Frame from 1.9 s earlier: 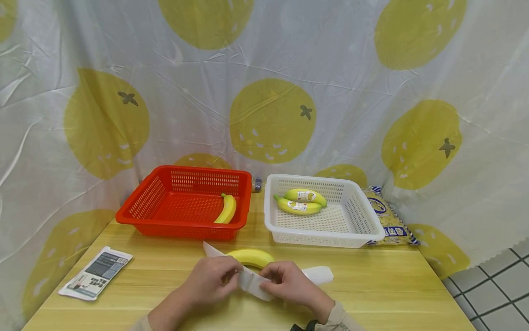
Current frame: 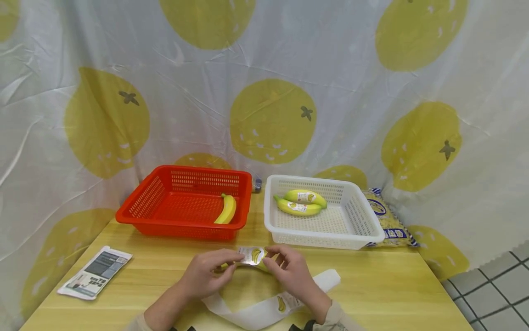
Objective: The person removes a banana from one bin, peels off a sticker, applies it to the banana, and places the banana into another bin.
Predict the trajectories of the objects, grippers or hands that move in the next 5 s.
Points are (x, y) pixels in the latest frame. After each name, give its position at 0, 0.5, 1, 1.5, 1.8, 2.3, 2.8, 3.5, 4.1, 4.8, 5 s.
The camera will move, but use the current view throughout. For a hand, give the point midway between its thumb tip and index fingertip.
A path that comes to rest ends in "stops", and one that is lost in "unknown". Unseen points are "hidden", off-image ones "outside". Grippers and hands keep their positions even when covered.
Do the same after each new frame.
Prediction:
left hand: (233, 264) (233, 252) (236, 260) (238, 263) (237, 260) (239, 265) (240, 263) (238, 261) (240, 261) (236, 264) (234, 265)
right hand: (259, 256) (249, 256) (248, 259) (248, 260) (248, 257) (248, 265) (247, 263) (247, 261) (244, 260) (249, 261) (257, 260)

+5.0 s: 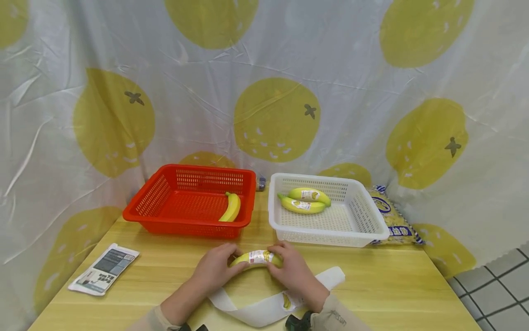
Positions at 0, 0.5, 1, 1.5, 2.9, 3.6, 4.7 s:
yellow banana: (256, 257) (278, 257) (288, 257) (303, 247) (300, 215) (299, 214) (303, 219)
banana label sticker: (260, 257) (284, 255) (293, 257) (309, 246) (302, 213) (301, 212) hidden
left hand: (239, 262) (258, 238) (270, 227) (269, 227) (270, 228) (270, 229) (258, 212)
right hand: (262, 258) (285, 257) (294, 258) (309, 249) (308, 222) (306, 220) (286, 215)

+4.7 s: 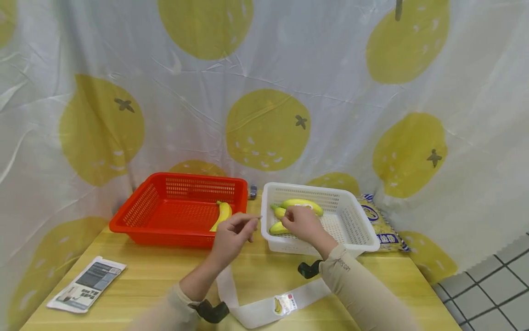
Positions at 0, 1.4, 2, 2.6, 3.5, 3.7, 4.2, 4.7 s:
yellow banana: (224, 214) (220, 219) (217, 216) (211, 208) (250, 253) (250, 264) stops
white sticker backing strip: (265, 311) (265, 311) (265, 311) (265, 311) (250, 317) (245, 323) (245, 317) (244, 308)
left hand: (251, 220) (213, 212) (197, 212) (188, 210) (223, 260) (227, 268) (225, 272) (229, 303)
right hand: (278, 223) (227, 236) (227, 237) (227, 236) (245, 318) (240, 327) (238, 327) (236, 319)

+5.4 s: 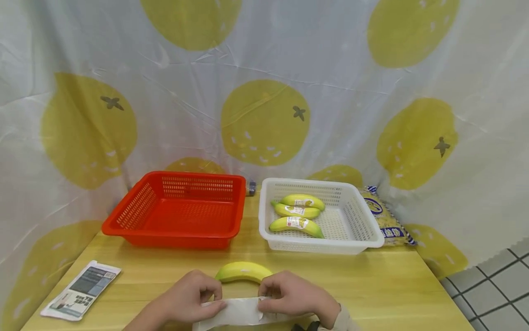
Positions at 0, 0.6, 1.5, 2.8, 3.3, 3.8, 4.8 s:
white sticker backing strip: (243, 311) (243, 301) (248, 299) (249, 296) (266, 259) (316, 267) (310, 251)
banana label sticker: (260, 311) (259, 301) (245, 294) (242, 281) (245, 272) (245, 264) (247, 266)
left hand: (214, 308) (208, 295) (240, 292) (232, 288) (229, 281) (230, 274) (231, 275)
right hand: (254, 309) (262, 297) (242, 290) (248, 285) (277, 259) (337, 264) (263, 280)

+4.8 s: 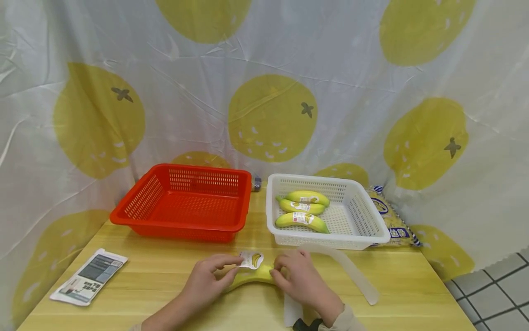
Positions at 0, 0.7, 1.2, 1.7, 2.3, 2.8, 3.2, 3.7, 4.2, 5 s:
banana label sticker: (251, 260) (250, 269) stops
right hand: (266, 274) (249, 272) (250, 268) (249, 270) (250, 268) (247, 274) (245, 273) (246, 271) (243, 269) (248, 274)

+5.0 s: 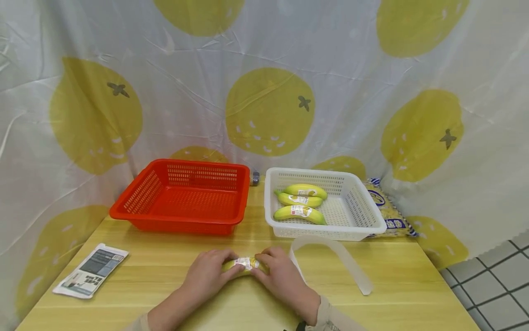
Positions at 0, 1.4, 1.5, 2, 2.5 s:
yellow banana: (246, 265) (297, 212) stops
banana label sticker: (247, 263) (300, 211) stops
left hand: (235, 266) (271, 225) stops
right hand: (247, 266) (307, 222) stops

